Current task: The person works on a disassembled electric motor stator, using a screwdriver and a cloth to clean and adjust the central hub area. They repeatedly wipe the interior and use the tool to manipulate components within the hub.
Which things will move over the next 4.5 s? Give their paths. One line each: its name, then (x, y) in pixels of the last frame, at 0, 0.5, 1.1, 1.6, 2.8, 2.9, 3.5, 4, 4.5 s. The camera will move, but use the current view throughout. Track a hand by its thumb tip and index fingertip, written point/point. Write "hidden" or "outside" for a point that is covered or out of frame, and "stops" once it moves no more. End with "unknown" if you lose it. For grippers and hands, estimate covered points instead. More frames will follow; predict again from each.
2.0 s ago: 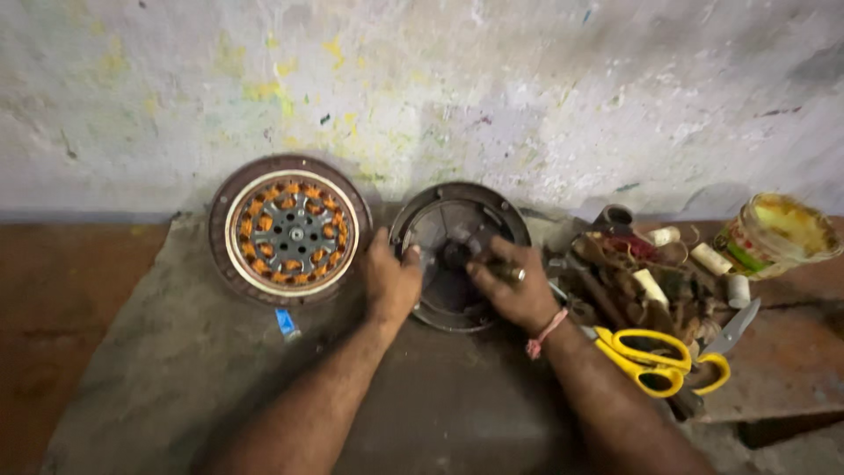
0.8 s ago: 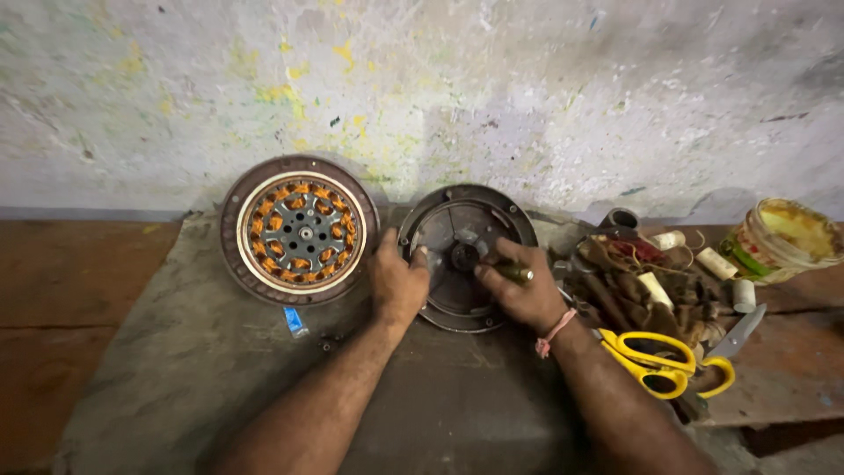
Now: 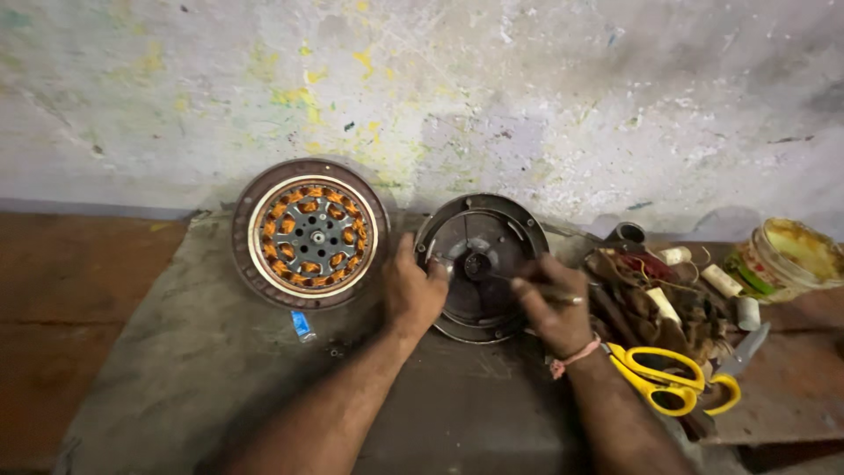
screwdriver with yellowish handle: (538, 289) (518, 292) (522, 284) (527, 287) (524, 291) (524, 286) (518, 284) (527, 285) (515, 295)
right hand: (519, 285)/(526, 281) (493, 287)/(498, 279) (496, 278)/(499, 281) (503, 273)/(510, 280) (499, 282)/(509, 289) (500, 279)/(508, 288) (499, 282)/(503, 284) (505, 271)/(512, 280) (493, 281)/(505, 289)

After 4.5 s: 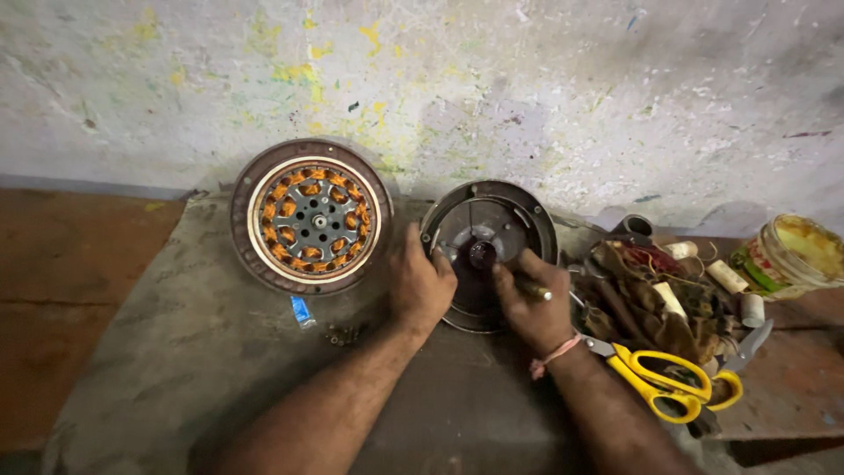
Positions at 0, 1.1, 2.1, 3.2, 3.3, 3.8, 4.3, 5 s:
round dark motor cover: (488, 256) (487, 255) (488, 253) (480, 225) (489, 231) (537, 269) (481, 259) (482, 281)
screwdriver with yellowish handle: (521, 281) (519, 280) (526, 276) (642, 264) (638, 260) (632, 252) (635, 251) (529, 254)
left hand: (439, 248)/(416, 221) (440, 248)/(418, 222) (438, 248)/(416, 219) (427, 224)/(411, 204) (439, 227)/(425, 206) (492, 278)/(522, 238) (443, 251)/(429, 235) (509, 234)/(499, 208)
right hand: (499, 265)/(511, 275) (494, 265)/(505, 276) (500, 262)/(509, 270) (632, 236)/(619, 239) (640, 234)/(625, 231) (632, 224)/(615, 227) (631, 224)/(621, 220) (551, 284)/(535, 247)

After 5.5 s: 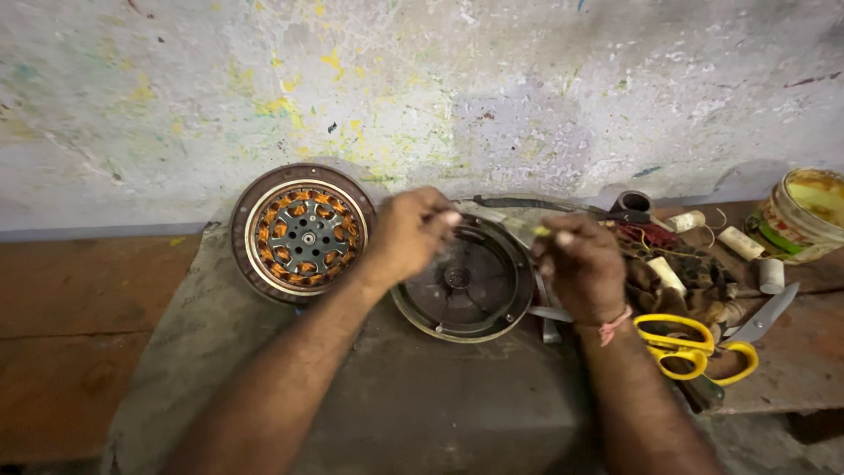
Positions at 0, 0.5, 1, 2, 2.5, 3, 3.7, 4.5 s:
round dark motor cover: (462, 278) (462, 278) (460, 280) (479, 257) (478, 255) (479, 256) (486, 257) (479, 255)
screwdriver with yellowish handle: (517, 228) (513, 261) (492, 283) (493, 263) (499, 252) (498, 264) (495, 265) (497, 256)
left hand: (456, 217)/(456, 219) (393, 325)/(394, 281) (430, 248)/(436, 203) (434, 238)/(419, 218) (431, 238)/(412, 211) (433, 241)/(415, 214) stops
right hand: (563, 238)/(549, 223) (508, 265)/(511, 257) (489, 297)/(481, 281) (485, 275)/(483, 264) (503, 262)/(493, 253) (492, 260)/(497, 257) (487, 272)/(481, 261) (491, 267)/(482, 254)

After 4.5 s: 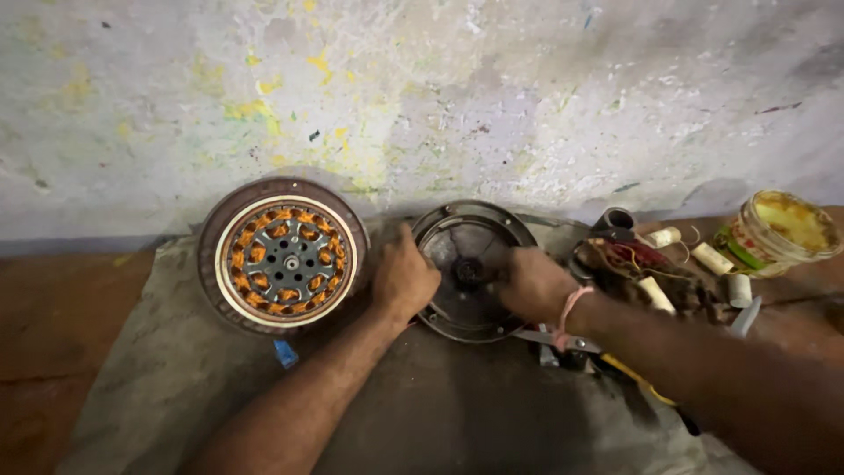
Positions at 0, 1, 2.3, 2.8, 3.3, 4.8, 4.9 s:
round dark motor cover: (472, 270) (472, 269) (482, 269) (487, 267) stops
screwdriver with yellowish handle: (498, 274) (493, 272) (497, 282) (527, 287) (512, 286) (501, 281) (502, 281)
left hand: (424, 261)/(402, 225) (430, 266)/(406, 232) (435, 266)/(406, 227) (430, 252)/(416, 233) stops
right hand: (493, 285)/(482, 272) (492, 281)/(479, 272) (485, 287)/(488, 275) (519, 293)/(523, 279) (510, 291)/(509, 285) stops

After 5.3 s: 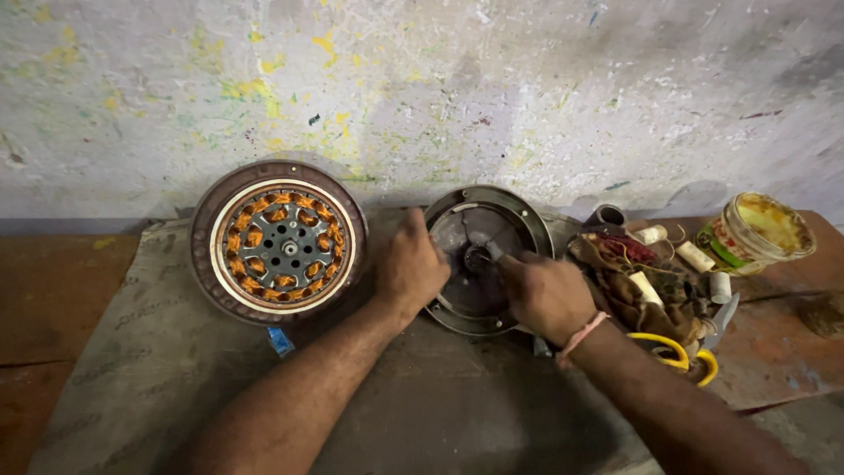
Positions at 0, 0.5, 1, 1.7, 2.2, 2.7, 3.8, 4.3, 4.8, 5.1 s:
round dark motor cover: (484, 260) (486, 257) (485, 258) (485, 259) (484, 259) (488, 257) (473, 260) (472, 264) (498, 249) (469, 213)
screwdriver with yellowish handle: (504, 268) (501, 270) (509, 261) (506, 268) (496, 274) (504, 274) (552, 284) (566, 284) (592, 277) (594, 278)
left hand: (434, 246)/(421, 219) (434, 237)/(419, 211) (437, 239)/(423, 215) (436, 240)/(421, 212) (433, 241)/(419, 216) (436, 240)/(422, 217) (432, 245)/(407, 201) (435, 234)/(418, 214) (443, 245)/(475, 207) (420, 218)/(412, 192)
right hand: (504, 280)/(499, 266) (501, 303)/(488, 273) (522, 282)/(505, 269) (521, 292)/(499, 274) (492, 288)/(488, 275) (501, 280)/(497, 270) (547, 286)/(552, 276) (563, 295)/(573, 276) (586, 287)/(603, 268) (591, 288)/(609, 269)

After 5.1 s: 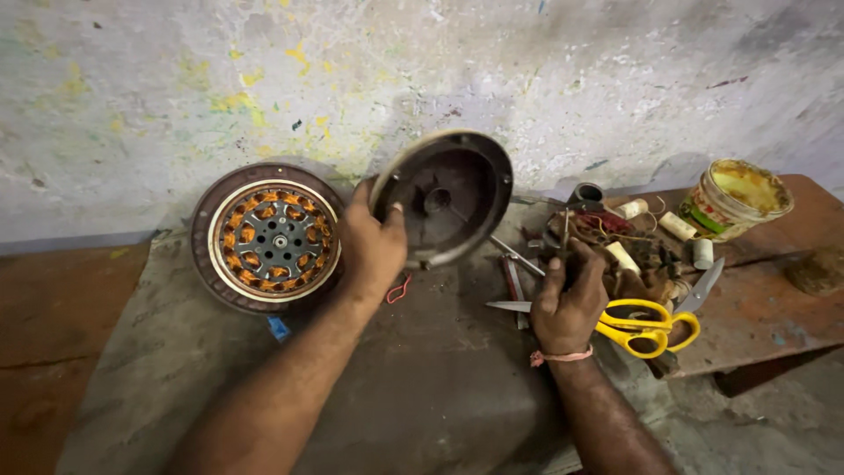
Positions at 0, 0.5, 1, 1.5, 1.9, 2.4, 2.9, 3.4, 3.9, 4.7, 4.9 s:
round dark motor cover: (442, 199) (451, 260) (448, 264) (459, 267) stops
screwdriver with yellowish handle: (564, 251) (537, 258) (450, 263) (447, 268) (445, 273) (442, 278) (481, 258) (533, 234) (519, 272) (492, 373) (492, 373)
yellow-handled scissors: (609, 321) (609, 321) (609, 321) (609, 321) (609, 321) (609, 321) (609, 321) (609, 321) (609, 321) (653, 250) (645, 249)
left hand: (399, 208)/(390, 185) (411, 222)/(404, 229) (405, 223)/(395, 226) (410, 224)/(407, 226) (409, 226)/(409, 229) (408, 229)/(406, 232) (408, 232)/(406, 232) (442, 230)/(434, 207) (481, 274)/(482, 263) (454, 347)/(459, 334) (457, 345)/(461, 328)
right hand: (563, 261)/(578, 241) (538, 264)/(543, 249) (450, 267)/(441, 255) (450, 287)/(439, 270) (459, 285)/(456, 275) (456, 294)/(458, 286) (451, 289)/(439, 275) (523, 233)/(522, 222) (534, 264)/(538, 253) (650, 266)/(648, 258) (639, 258)/(635, 227)

